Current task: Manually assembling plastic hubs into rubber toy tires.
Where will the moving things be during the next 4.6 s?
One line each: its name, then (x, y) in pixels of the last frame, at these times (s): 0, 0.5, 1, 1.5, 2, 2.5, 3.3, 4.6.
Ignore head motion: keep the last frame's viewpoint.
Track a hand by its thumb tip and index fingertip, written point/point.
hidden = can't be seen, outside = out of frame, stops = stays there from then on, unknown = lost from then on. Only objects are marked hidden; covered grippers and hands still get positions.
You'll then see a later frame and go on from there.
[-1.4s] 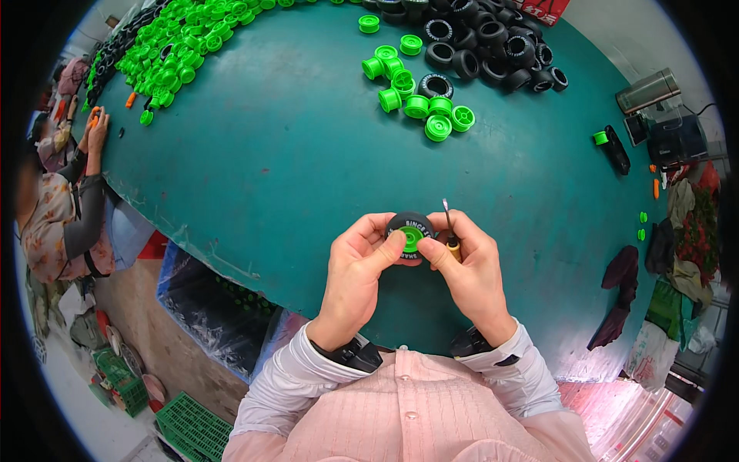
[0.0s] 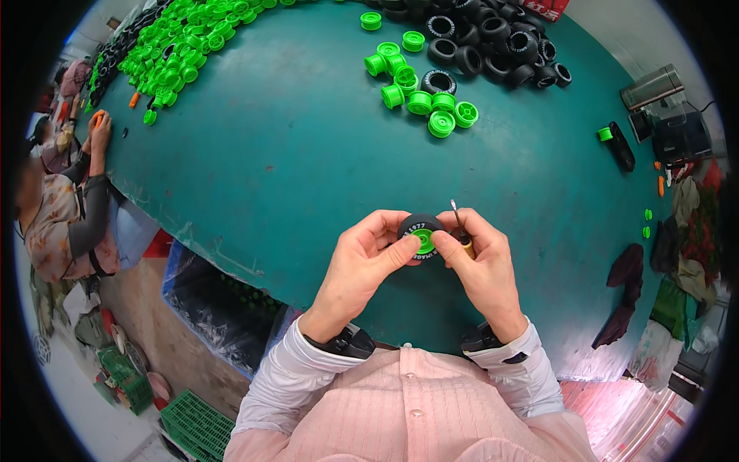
black toy tire with green hub: (421, 238) (423, 245) (412, 233) (380, 228) (380, 227) (397, 229) (389, 231) (394, 226)
small yellow-handled screwdriver: (464, 237) (466, 242) (471, 243) (463, 255) (454, 267) (445, 279) hidden hidden
left hand: (411, 236)/(417, 220) (415, 237)/(419, 228) (411, 250)/(408, 202) (380, 223)/(387, 198) (394, 234)/(385, 198) (404, 240)/(404, 202) (394, 237)/(398, 206) (394, 230)/(397, 193)
right hand: (433, 237)/(438, 230) (432, 251)/(443, 239) (427, 243)/(437, 218) (429, 234)/(424, 236) (413, 244)/(404, 258) (426, 238)/(419, 258) (416, 241)/(417, 264) (412, 235)/(423, 240)

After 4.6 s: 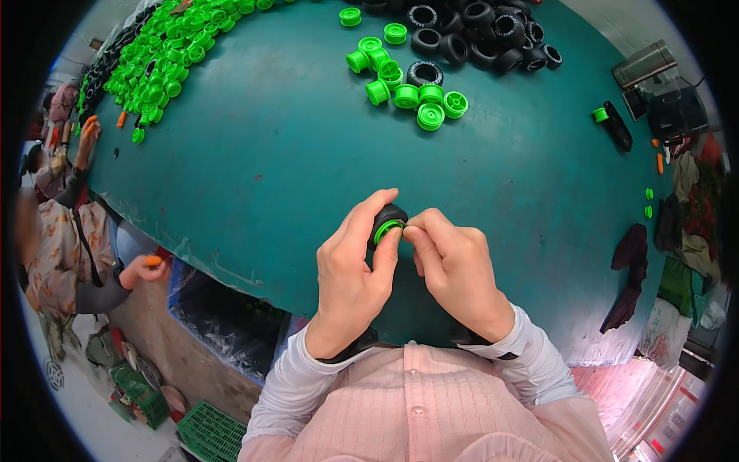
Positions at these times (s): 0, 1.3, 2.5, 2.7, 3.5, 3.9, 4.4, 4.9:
left hand: (389, 230)/(389, 192) (391, 227)/(395, 191) (392, 232)/(392, 196) (392, 226)/(381, 190) (389, 236)/(391, 193) (393, 230)/(393, 195) (397, 224)/(389, 182) (395, 240)/(403, 203)
right hand: (408, 234)/(420, 238) (412, 228)/(405, 209) (412, 228)/(417, 211) (415, 231)/(407, 209) (411, 229)/(409, 211) (408, 226)/(409, 209) (410, 222)/(409, 205) (406, 234)/(401, 216)

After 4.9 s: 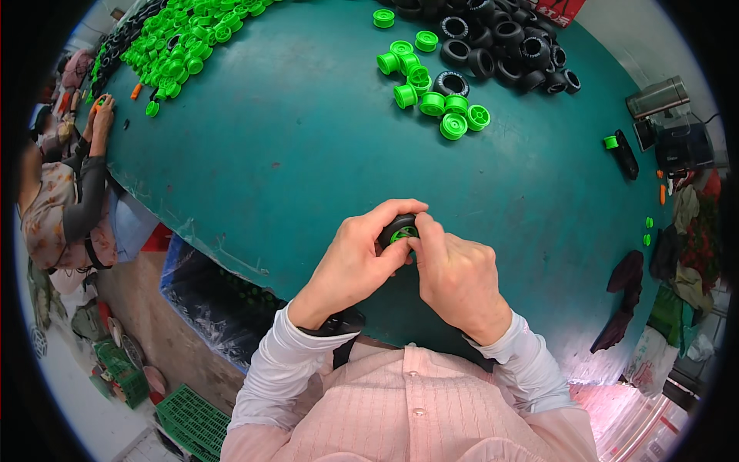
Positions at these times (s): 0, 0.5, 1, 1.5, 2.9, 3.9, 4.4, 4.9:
black toy tire with green hub: (401, 233) (397, 232) (412, 227) (413, 235) (412, 239) (408, 237) (412, 244) (395, 250)
small yellow-handled screwdriver: hidden hidden (460, 237) (456, 240) (458, 246) (461, 271) (469, 259) (449, 261)
left hand: (406, 243)/(418, 207) (410, 240)/(418, 202) (392, 220)/(411, 201) (407, 235)/(415, 211) (406, 235)/(413, 222) (406, 261)/(396, 205) (399, 252)/(402, 218) (388, 247)/(388, 228)
right hand: (419, 238)/(416, 220) (418, 242)/(412, 217) (425, 229)/(428, 224) (423, 232)/(430, 228) (421, 237)/(431, 235) (419, 261)/(425, 228) (425, 252)/(427, 231) (411, 249)/(419, 230)

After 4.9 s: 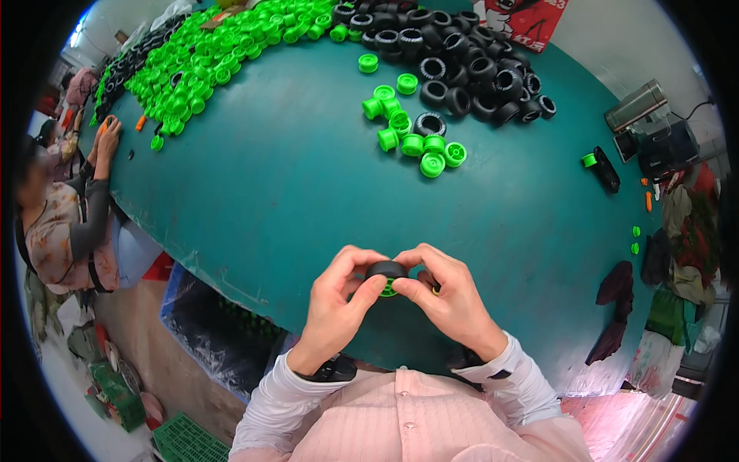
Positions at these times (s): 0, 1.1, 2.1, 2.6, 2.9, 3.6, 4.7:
black toy tire with green hub: (387, 278) hidden (260, 255) stops
small yellow-handled screwdriver: (435, 286) hidden hidden hidden hidden (519, 298) (477, 292)
green plastic hub: (432, 165) (432, 165) (422, 180) (416, 189) (408, 244) (501, 266) (438, 274)
black rubber toy tire: hidden hidden (506, 302) (506, 302) (495, 290) (475, 276) (423, 267)
green plastic hub: (455, 154) (455, 154) (439, 196) stops
black rubber toy tire: hidden hidden (478, 256) (475, 240) stops
left hand: (380, 275)/(379, 259) (462, 159)/(485, 84) (464, 226)/(516, 191) (408, 202)/(425, 177) (401, 259)/(410, 231) (442, 287)/(449, 245) (436, 284)/(431, 247)
right hand: (400, 277)/(407, 260) (504, 116)/(510, 91) (531, 212)/(537, 189) (509, 287)/(530, 268) (480, 304)/(503, 276) (491, 281)/(503, 258) (438, 294)/(444, 254)

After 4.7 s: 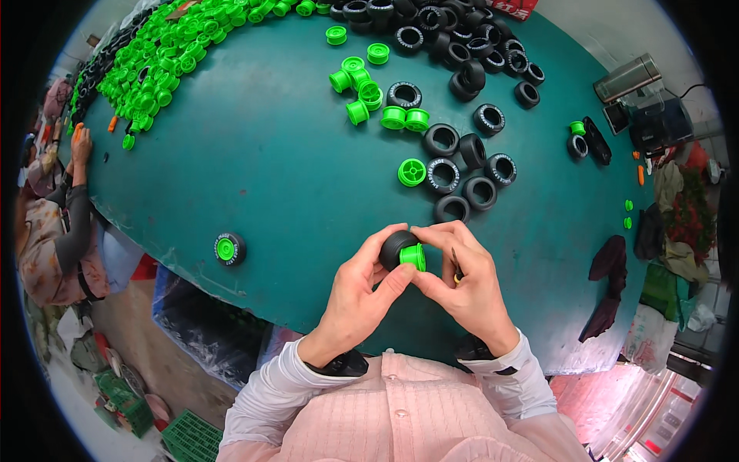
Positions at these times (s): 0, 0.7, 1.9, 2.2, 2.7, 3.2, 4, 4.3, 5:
small yellow-handled screwdriver: (457, 273) hidden (434, 260) (435, 262) (445, 256) (443, 263) (438, 272) (446, 266) (450, 260)
green plastic hub: (412, 256) (403, 252) (381, 255) (388, 255) (396, 262) (399, 264) (391, 256) (395, 258) (397, 257)
left hand: (412, 266)/(405, 226) (409, 260)/(401, 225) (393, 258)/(388, 239) (400, 260)/(393, 244) (399, 266)/(396, 247) (398, 260)/(395, 246) (385, 242)/(390, 237) (386, 245)/(393, 240) (379, 243)/(392, 240)
right hand: (415, 277)/(419, 233) (406, 266)/(416, 232) (392, 250)/(400, 236) (395, 248)/(405, 239) (404, 249)/(406, 245) (404, 252)/(409, 242) (397, 262)/(407, 246) (402, 263)/(410, 247) (407, 249)/(415, 246)

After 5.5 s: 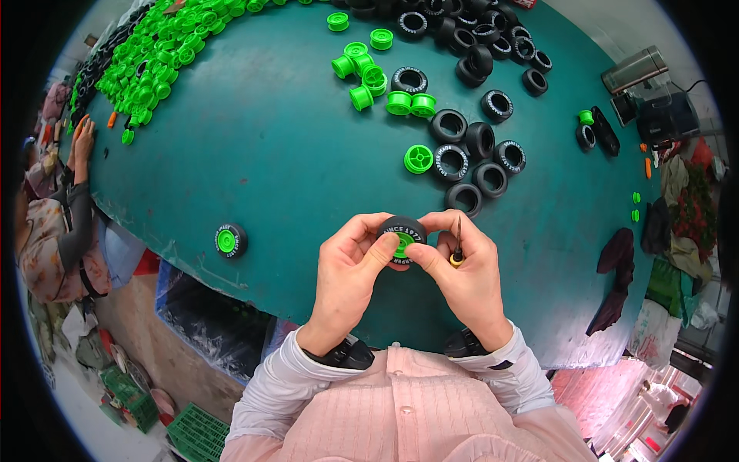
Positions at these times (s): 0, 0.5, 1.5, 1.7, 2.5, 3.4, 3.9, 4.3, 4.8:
small yellow-handled screwdriver: (457, 254) hidden hidden (461, 256) (459, 240) (467, 254) (430, 244) (401, 236) (400, 236)
green plastic hub: (402, 244) (407, 227) (426, 245) (408, 239) (416, 239) (402, 224) (373, 236) (375, 234) (381, 236)
black rubber toy tire: (402, 240) (411, 221) (427, 236) (410, 235) (412, 235) (401, 232) (373, 231) stops
left hand: (393, 233)/(398, 218) (396, 222)/(407, 209) (422, 235)/(428, 218) (392, 223)/(407, 216) (409, 237)/(408, 223) (402, 250)/(396, 204) (373, 226)/(381, 206) (382, 229)/(376, 199) (392, 235)/(379, 203)
right hand: (410, 249)/(418, 233) (416, 229)/(430, 211) (437, 247)/(445, 229) (420, 246)/(424, 231) (426, 228)/(426, 231) (418, 253)/(433, 219) (431, 230)/(428, 225) (405, 244)/(406, 244) (405, 243)/(408, 244)

